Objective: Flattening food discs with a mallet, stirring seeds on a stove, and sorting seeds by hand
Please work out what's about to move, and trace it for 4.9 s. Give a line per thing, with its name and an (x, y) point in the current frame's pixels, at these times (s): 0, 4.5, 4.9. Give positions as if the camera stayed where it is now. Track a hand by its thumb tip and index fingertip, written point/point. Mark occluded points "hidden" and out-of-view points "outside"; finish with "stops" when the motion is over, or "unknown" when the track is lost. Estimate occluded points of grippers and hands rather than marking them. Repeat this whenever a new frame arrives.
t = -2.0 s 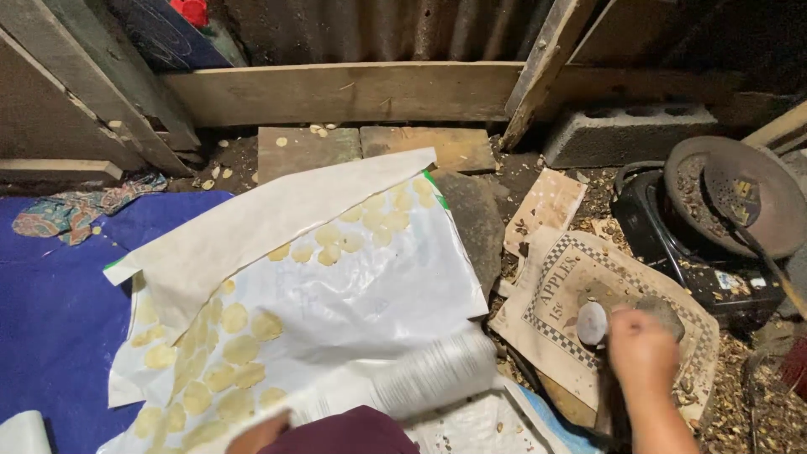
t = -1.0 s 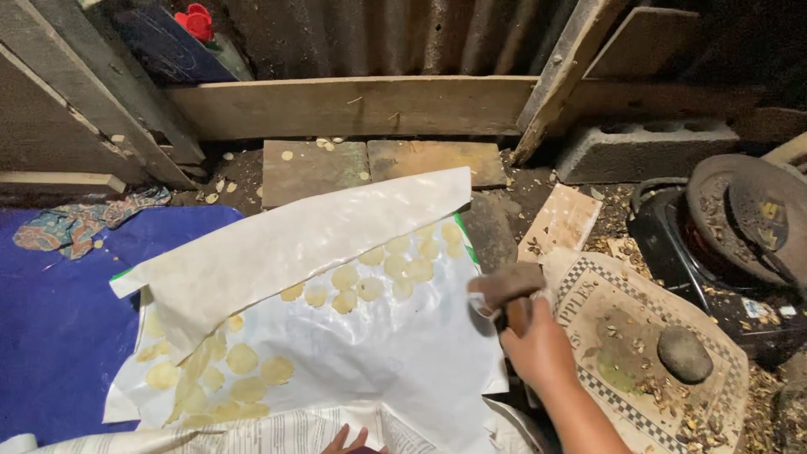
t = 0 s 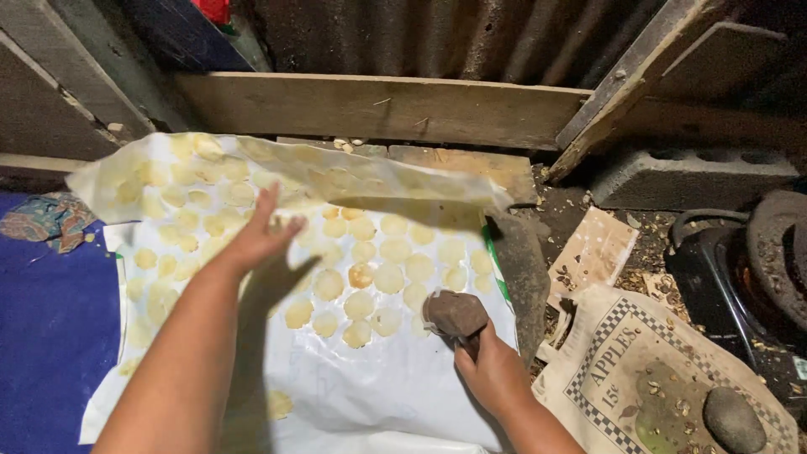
metal mallet with dark wooden handle: (462, 325) (498, 321) (498, 321)
white plastic sheet with yellow discs: (303, 284) outside outside
right hand: (461, 351)/(477, 318) outside outside

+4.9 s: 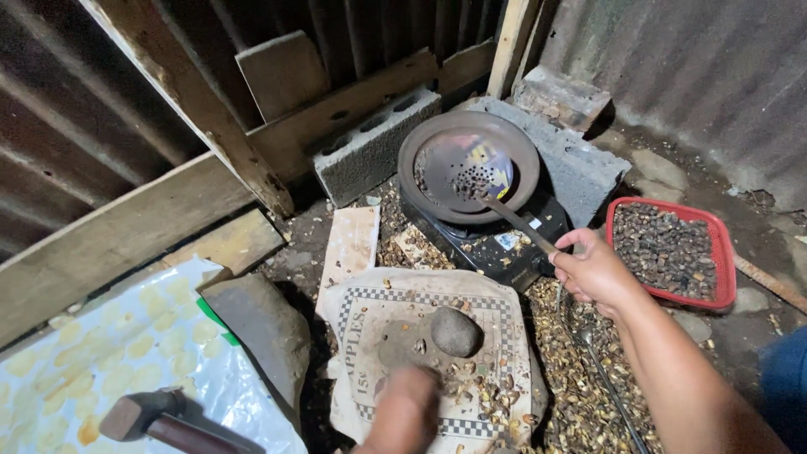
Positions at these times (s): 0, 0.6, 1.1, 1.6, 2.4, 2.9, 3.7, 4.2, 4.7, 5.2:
slotted metal skimmer with wooden handle: (492, 202) (488, 199) (459, 269) (486, 199) (480, 202) stops
round grey stone: (454, 332) (454, 332) (454, 332) (454, 332) (447, 335) (425, 330) (417, 333) (417, 332) (421, 343) (397, 341)
left hand: (430, 392)/(441, 398) (418, 360)/(389, 327) (427, 360)/(362, 319) (410, 361)/(400, 343) (425, 359)/(412, 350) (396, 369)/(392, 357) (391, 378)/(387, 363) (398, 372)/(391, 360) (397, 376)/(395, 367) (399, 366)/(374, 342)
right hand: (553, 259)/(555, 249) (549, 257)/(550, 249) (568, 318)/(560, 305) (521, 255)/(525, 237) (448, 348)/(440, 319) (418, 340)/(413, 314) (407, 343)/(400, 312) (414, 346)/(410, 321) (421, 361)/(407, 336) (401, 352)/(389, 325)

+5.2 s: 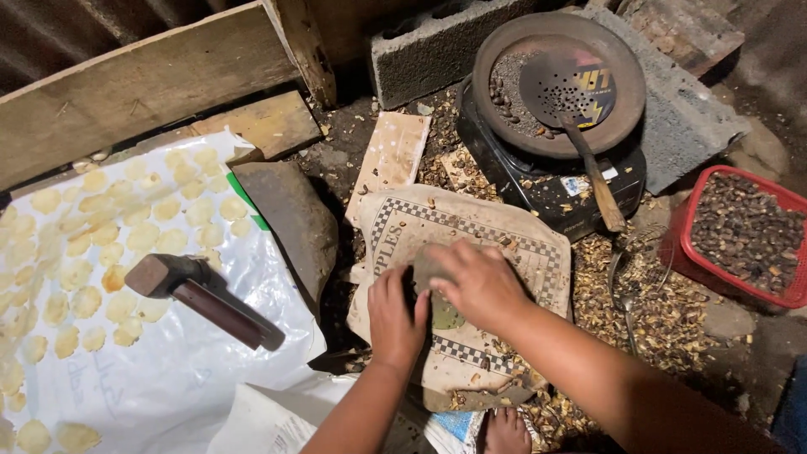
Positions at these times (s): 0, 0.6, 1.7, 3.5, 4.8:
round grey stone: (436, 267) (434, 264) (426, 264) (492, 266) (492, 266)
left hand: (431, 293)/(409, 263) (418, 285)/(416, 279) (412, 284)/(399, 270) (398, 293)/(403, 286) (429, 335)/(436, 319)
right hand: (441, 279)/(432, 249) (437, 280)/(432, 250) (425, 278)/(422, 247) (519, 158)/(514, 157) (466, 298)/(464, 285)

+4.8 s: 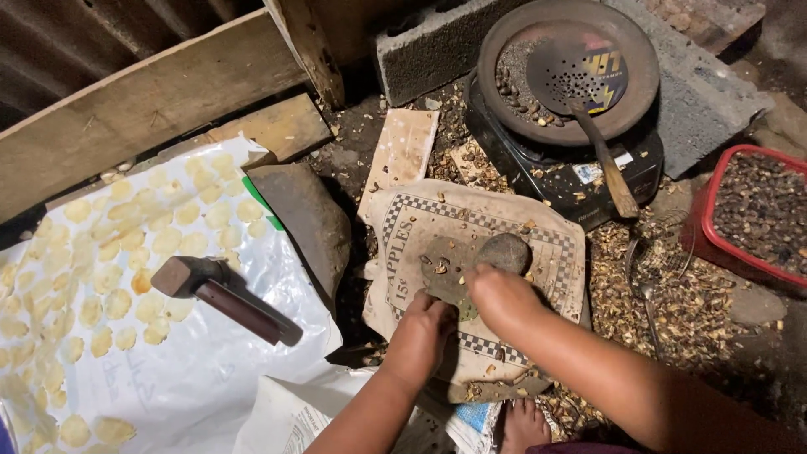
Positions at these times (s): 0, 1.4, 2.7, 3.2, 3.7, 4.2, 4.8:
metal mallet with dark wooden handle: (217, 295) (217, 295) (258, 246) (263, 218) (273, 227) (271, 238) (257, 253)
left hand: (441, 327)/(447, 311) (49, 301)/(81, 286) (195, 287)/(194, 273) (254, 259)/(253, 246) (190, 285)/(185, 276) (202, 278)/(202, 265) (191, 269)/(197, 262)
right hand: (477, 290)/(475, 277) (233, 318)/(252, 287) (245, 262)/(282, 252) (250, 237)/(285, 242) (266, 250)/(309, 232) (256, 259)/(294, 242) (252, 269)/(290, 250)

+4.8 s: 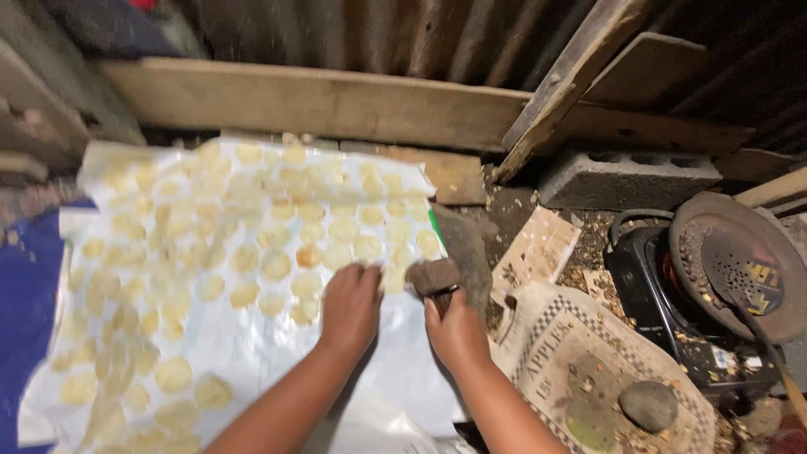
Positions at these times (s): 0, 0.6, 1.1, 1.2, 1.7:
metal mallet with dark wooden handle: (436, 288) (432, 252) (462, 275) (467, 291) (411, 299)
left hand: (386, 275)/(382, 268) (357, 291)/(350, 290) (391, 305)/(384, 303) (386, 304)/(381, 300) (319, 294)/(281, 252)
right hand: (431, 302)/(458, 298) (428, 271)/(451, 268) (437, 299)/(455, 308) (440, 318)/(444, 322) (405, 319)/(425, 317)

